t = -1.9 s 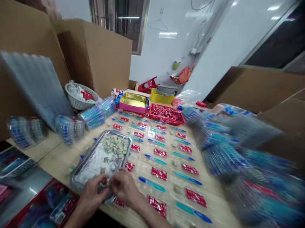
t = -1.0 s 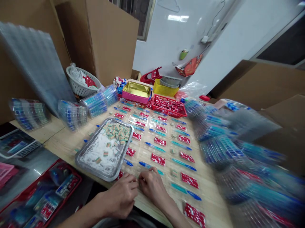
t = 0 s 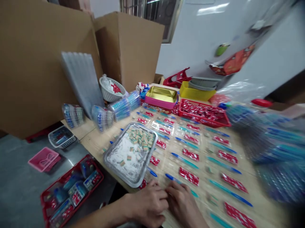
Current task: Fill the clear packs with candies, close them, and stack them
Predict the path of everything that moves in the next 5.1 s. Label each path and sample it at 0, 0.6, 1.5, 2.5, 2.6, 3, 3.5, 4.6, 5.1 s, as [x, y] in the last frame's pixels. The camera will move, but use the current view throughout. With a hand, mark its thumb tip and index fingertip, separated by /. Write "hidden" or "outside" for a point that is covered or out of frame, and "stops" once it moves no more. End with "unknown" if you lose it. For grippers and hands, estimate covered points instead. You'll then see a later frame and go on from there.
small stack of green-tan candies: hidden hidden [130, 153] [137, 164] [137, 164] [137, 165] [136, 164] [175, 166] hidden
left hand: [164, 219]/[163, 211] [122, 162]/[123, 164] [127, 158]/[130, 159] [132, 172]/[138, 166] [133, 172]/[138, 167] [133, 170]/[138, 165] [131, 168]/[135, 156] [131, 161]/[130, 154] [134, 156]/[136, 153]
right hand: [169, 193]/[165, 199] [141, 158]/[139, 158] [136, 152]/[132, 152] [144, 169]/[139, 170] [145, 171]/[139, 170] [142, 169]/[137, 168] [141, 170]/[136, 168] [178, 165]/[174, 168] [167, 158]/[163, 159]

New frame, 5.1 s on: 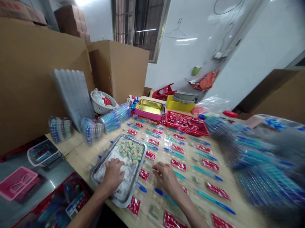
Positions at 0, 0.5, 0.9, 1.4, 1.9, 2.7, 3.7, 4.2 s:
left hand: [122, 171]/[125, 167] [128, 163]/[130, 164] [126, 165]/[127, 167] [116, 168]/[119, 167] [115, 172]/[117, 174] [115, 171]/[114, 173] [117, 176]/[114, 180] [113, 176]/[114, 179]
right hand: [155, 171]/[152, 172] [134, 162]/[136, 158] [136, 159]/[135, 161] [130, 170]/[128, 175] [127, 171]/[124, 175] [125, 174]/[123, 175] [128, 178]/[125, 179] [123, 179]/[119, 181]

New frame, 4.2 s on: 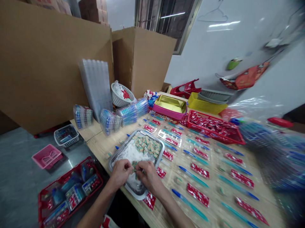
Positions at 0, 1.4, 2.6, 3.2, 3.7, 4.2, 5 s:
left hand: [131, 168]/[131, 171] [133, 165]/[130, 163] [133, 168]/[135, 169] [132, 168]/[134, 170] [136, 170]/[136, 170] [131, 169]/[132, 169] [130, 175]/[134, 175]
right hand: [141, 173]/[137, 174] [146, 171]/[144, 173] [141, 160]/[143, 162] [144, 158]/[146, 158] [140, 169]/[137, 169] [144, 171]/[142, 173] [144, 179]/[139, 178]

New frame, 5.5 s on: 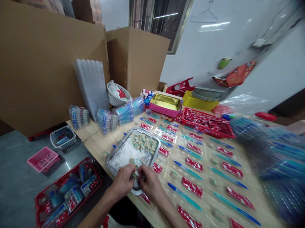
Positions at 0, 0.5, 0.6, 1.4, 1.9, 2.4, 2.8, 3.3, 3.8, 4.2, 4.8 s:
small stack of green-tan candies: [135, 173] [135, 173] [135, 174] [157, 163] [185, 152] [181, 155] stops
left hand: [130, 180]/[134, 177] [132, 178]/[137, 174] [133, 177]/[139, 169] [132, 172]/[132, 158] [133, 168]/[132, 160] [132, 168]/[131, 160] [131, 167]/[130, 160] [131, 164]/[133, 161] [129, 164]/[131, 164] [134, 168]/[135, 168] [133, 171]/[137, 170]
right hand: [143, 180]/[139, 177] [143, 179]/[139, 177] [143, 179]/[137, 177] [156, 165]/[155, 163] [188, 155]/[184, 153] [184, 156]/[181, 158] [184, 156]/[181, 157] [156, 162]/[154, 162] [145, 165]/[143, 165] stops

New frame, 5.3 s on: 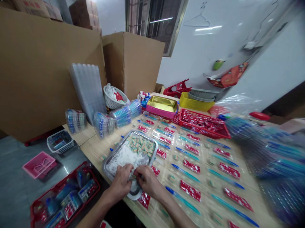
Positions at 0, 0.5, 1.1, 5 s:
left hand: [129, 182]/[134, 175] [130, 182]/[136, 175] [130, 182]/[137, 173] [137, 147]/[138, 141]

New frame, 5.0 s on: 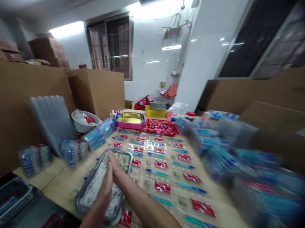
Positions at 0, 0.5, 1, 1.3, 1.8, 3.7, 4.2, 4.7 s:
metal tray of powder and candies: [106, 184] [106, 184] [106, 184] [106, 184] [106, 184] hidden [131, 124] [132, 120]
left hand: [109, 163]/[111, 158] [113, 163]/[110, 154] [115, 156]/[109, 147] [96, 149]/[104, 146] [98, 152]/[110, 151] unknown

